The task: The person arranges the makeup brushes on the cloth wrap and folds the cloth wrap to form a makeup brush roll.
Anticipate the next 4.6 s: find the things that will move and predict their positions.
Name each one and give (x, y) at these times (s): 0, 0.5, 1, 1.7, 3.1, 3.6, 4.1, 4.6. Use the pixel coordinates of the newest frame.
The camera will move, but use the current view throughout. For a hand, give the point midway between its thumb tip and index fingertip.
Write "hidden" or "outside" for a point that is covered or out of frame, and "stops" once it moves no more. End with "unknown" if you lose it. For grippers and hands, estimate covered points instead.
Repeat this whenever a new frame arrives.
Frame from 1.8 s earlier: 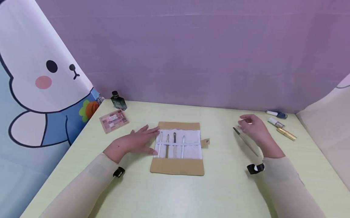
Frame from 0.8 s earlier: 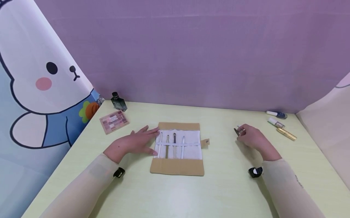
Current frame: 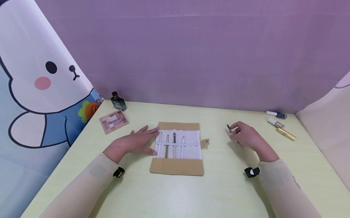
cream makeup brush with dark pointed tip: (236, 141) (224, 138) (210, 130) (195, 125) (191, 139) (191, 145) (191, 148) (191, 149)
right hand: (230, 132) (222, 130) (212, 122) (198, 117) (189, 126) (189, 132) (189, 136) (191, 130)

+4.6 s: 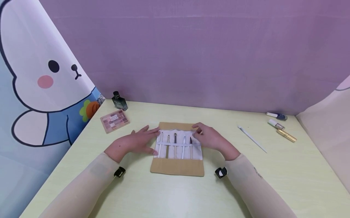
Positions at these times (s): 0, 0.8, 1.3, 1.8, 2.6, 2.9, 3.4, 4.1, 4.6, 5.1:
slim white makeup brush: (252, 139) (252, 139) (252, 139) (252, 139) (251, 140) (249, 144) (248, 143) (228, 133) (212, 128) (204, 125)
right hand: (192, 131) (215, 116) (241, 115) (246, 125) (244, 133) (242, 135) (240, 132) (226, 122) (214, 119) (205, 117)

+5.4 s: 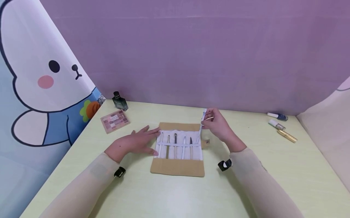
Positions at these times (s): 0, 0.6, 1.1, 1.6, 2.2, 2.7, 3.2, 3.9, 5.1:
tan cloth brush wrap with white lining: (178, 149) (178, 149) (178, 149) (178, 149) (178, 149) (178, 149) (179, 149) (183, 147) (185, 143)
cream makeup brush with dark pointed tip: (191, 150) (191, 150) (191, 150) (191, 150) (191, 150) (191, 150) (191, 150) (195, 146) (197, 138)
slim white makeup brush: (201, 127) (198, 132) (197, 140) (198, 147) (198, 145) (198, 145) (198, 145) (200, 145) (201, 135)
right hand: (202, 118) (199, 122) (195, 130) (195, 139) (199, 134) (194, 145) (182, 157) (169, 165) (176, 171)

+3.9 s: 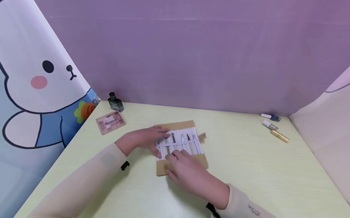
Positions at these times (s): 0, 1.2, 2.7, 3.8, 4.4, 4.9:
cream makeup brush with dark pointed tip: (191, 146) (193, 138) (189, 138) stops
slim white makeup brush: (196, 145) (197, 135) (189, 133) hidden hidden hidden
left hand: (165, 146) (168, 147) (157, 167) (161, 144) (164, 145) (163, 146)
right hand: (166, 166) (172, 171) (204, 169) (206, 148) (204, 148) (203, 145)

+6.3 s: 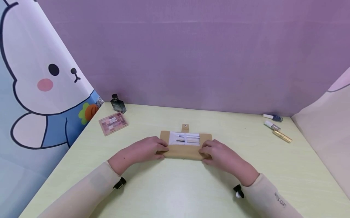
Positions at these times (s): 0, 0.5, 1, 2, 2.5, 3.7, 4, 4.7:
left hand: (164, 155) (163, 156) (164, 149) (165, 145) (175, 149) (179, 149) (180, 149) unknown
right hand: (201, 158) (202, 158) (201, 152) (198, 147) (191, 140) (187, 149) (186, 150) unknown

